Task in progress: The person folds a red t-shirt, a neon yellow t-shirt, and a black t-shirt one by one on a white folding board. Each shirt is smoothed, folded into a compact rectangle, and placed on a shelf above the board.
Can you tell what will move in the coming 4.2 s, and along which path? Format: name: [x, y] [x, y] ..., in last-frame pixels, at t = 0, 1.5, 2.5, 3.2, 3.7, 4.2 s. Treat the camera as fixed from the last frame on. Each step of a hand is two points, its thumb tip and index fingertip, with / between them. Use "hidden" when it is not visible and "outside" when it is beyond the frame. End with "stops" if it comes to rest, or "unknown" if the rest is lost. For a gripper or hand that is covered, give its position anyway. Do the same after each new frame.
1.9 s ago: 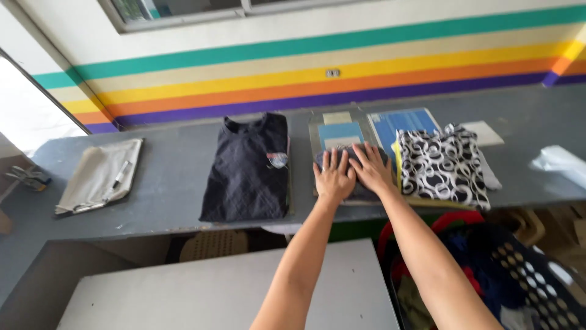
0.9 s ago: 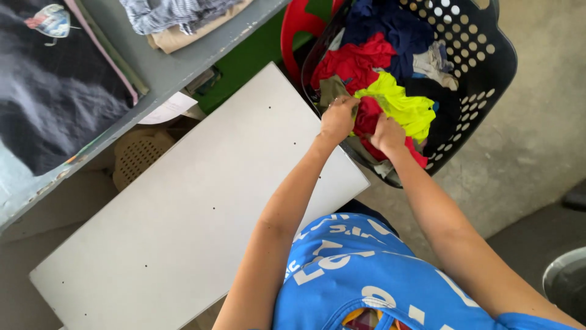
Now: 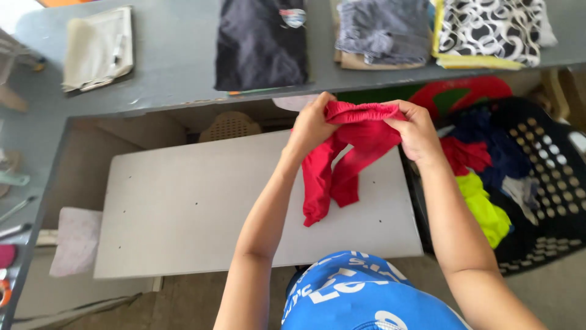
small red pants: [346, 147] [286, 138] [294, 148] [338, 184] [355, 84] [380, 29]
left hand: [343, 119]/[334, 104] [288, 97]/[285, 80] [277, 155]/[269, 138] [340, 212]/[332, 203] [314, 83]/[301, 66] [364, 16]/outside
right hand: [382, 119]/[379, 110] [365, 69]/[342, 79] [333, 144]/[326, 137] [354, 185]/[346, 184] [372, 85]/[363, 67] [403, 0]/outside

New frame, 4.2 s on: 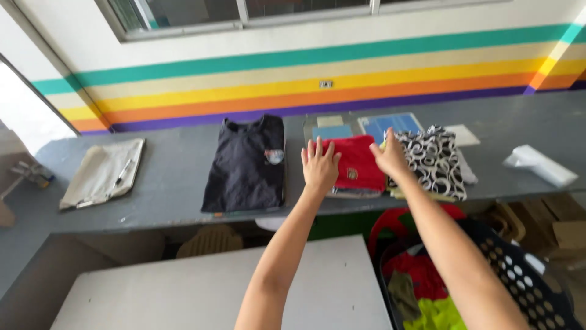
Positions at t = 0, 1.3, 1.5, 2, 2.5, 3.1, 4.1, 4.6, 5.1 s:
small red pants: [353, 163] [329, 184] stops
red graphic t-shirt: [417, 273] [417, 273] [446, 282] [417, 261] [310, 278] [271, 265] outside outside outside
left hand: [340, 154]/[333, 141] [417, 315]/[422, 306] [418, 317]/[423, 309] [381, 272]/[384, 264] [266, 288]/[265, 276] [178, 304]/[182, 289] outside outside outside
right hand: [370, 143]/[392, 125] [456, 308]/[465, 306] [440, 305]/[452, 302] [364, 312]/[365, 309] [345, 302]/[346, 301] [275, 280]/[276, 265] outside outside outside

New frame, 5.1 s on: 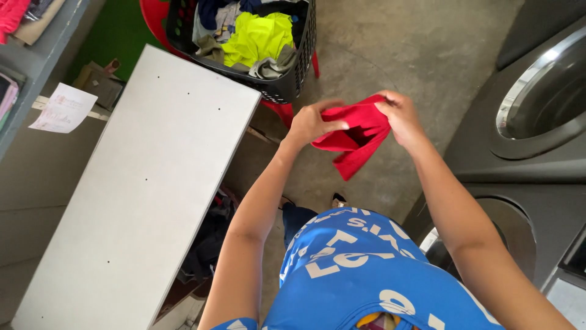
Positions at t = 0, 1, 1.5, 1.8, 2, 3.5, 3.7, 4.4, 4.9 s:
red graphic t-shirt: [355, 131] [351, 110] [363, 96] [369, 90] [368, 95] [176, 191] [156, 195] [176, 190] [146, 191]
left hand: [344, 118]/[336, 97] [280, 84]/[282, 72] [271, 69]/[274, 63] [276, 59]/[283, 49] [272, 65]/[279, 50] [109, 262]/[122, 239] [106, 273]/[122, 250] [116, 247]/[119, 250] [94, 244]/[83, 242]
right hand: [377, 104]/[372, 100] [441, 77]/[439, 70] [470, 62]/[472, 62] [480, 60]/[475, 56] [475, 67]/[479, 63] [164, 114]/[154, 103] [129, 89]/[128, 81] [152, 123]/[141, 104] [149, 122]/[129, 101]

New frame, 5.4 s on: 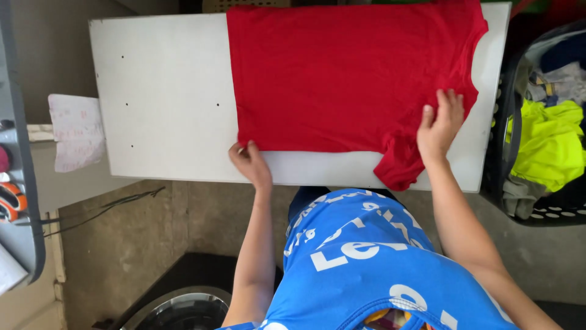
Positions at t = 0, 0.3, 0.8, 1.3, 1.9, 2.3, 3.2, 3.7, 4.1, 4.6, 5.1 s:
red graphic t-shirt: [353, 81] [351, 87] [342, 87] [350, 87] [350, 87] [351, 92] [348, 89] [346, 70] [348, 64] [339, 76] [339, 81]
left hand: [254, 141]/[247, 140] [246, 174]/[240, 152] [237, 160]/[243, 149] [404, 179]/[413, 168] [383, 184]/[391, 179] [389, 188]/[389, 180] [251, 164]/[250, 155] [206, 61]/[220, 67] [234, 82]/[234, 87] [240, 131]/[230, 127] [232, 129]/[223, 131]
right hand: [427, 107]/[440, 91] [440, 160]/[428, 140] [435, 160]/[425, 150] [428, 166]/[437, 158] [442, 175]/[446, 182] [413, 194]/[417, 185] [432, 158]/[423, 151] [480, 43]/[458, 51] [468, 64]/[466, 59] [457, 111]/[456, 114] [453, 124]/[457, 128]

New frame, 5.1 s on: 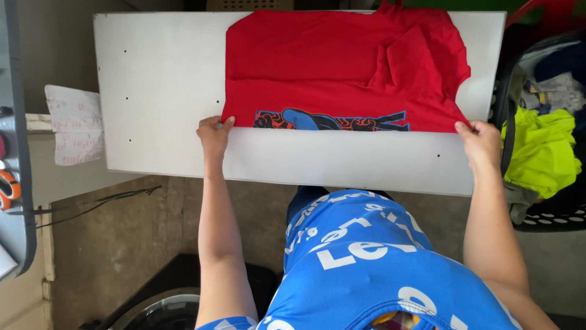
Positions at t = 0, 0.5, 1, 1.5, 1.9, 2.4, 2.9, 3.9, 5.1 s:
red graphic t-shirt: [346, 73] [349, 78] [349, 82] [346, 92] [340, 87] [350, 88] [347, 87] [346, 101] [341, 115]
left hand: [234, 116]/[225, 118] [235, 127]/[230, 129] [272, 101]/[258, 83] [328, 99]/[335, 83] [383, 82]/[379, 67] [366, 146]/[384, 143] [320, 113]/[328, 96] [272, 63]/[263, 57] [219, 129]/[222, 105]
right hand: [457, 123]/[460, 128] [464, 129]/[470, 131] [418, 102]/[435, 80] [428, 88]/[434, 71] [427, 52]/[423, 46] [451, 135]/[446, 127] [425, 88]/[430, 81] [430, 37]/[434, 30] [435, 128]/[444, 118]

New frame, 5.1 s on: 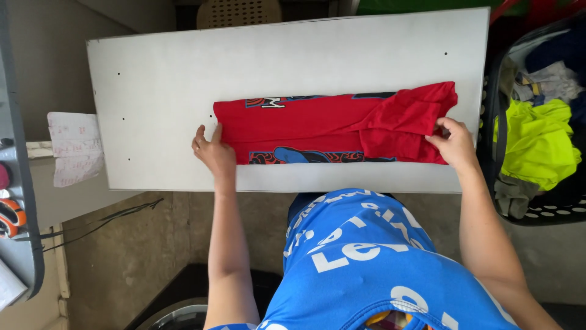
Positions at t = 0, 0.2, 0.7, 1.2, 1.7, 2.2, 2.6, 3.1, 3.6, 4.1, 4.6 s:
red graphic t-shirt: [334, 126] [333, 128] [332, 129] [331, 123] [334, 124] [327, 122] [327, 122] [323, 120] [322, 118] [329, 119] [333, 121]
left hand: [218, 148]/[219, 125] [307, 120]/[313, 104] [383, 112]/[384, 102] [375, 99]/[368, 87] [253, 106]/[242, 92] [248, 105]/[233, 92] [273, 106]/[257, 95] [361, 106]/[351, 104] [360, 103]/[348, 104] [344, 104]/[337, 84] [231, 123]/[209, 127]
right hand: [428, 133]/[436, 123] [423, 127]/[427, 128] [424, 118]/[439, 117] [423, 102]/[431, 104] [452, 80]/[458, 85] [442, 74]/[449, 83] [451, 93]/[454, 90] [407, 124]/[419, 120] [408, 110]/[416, 114] [383, 99]/[401, 73] [345, 114]/[357, 81]

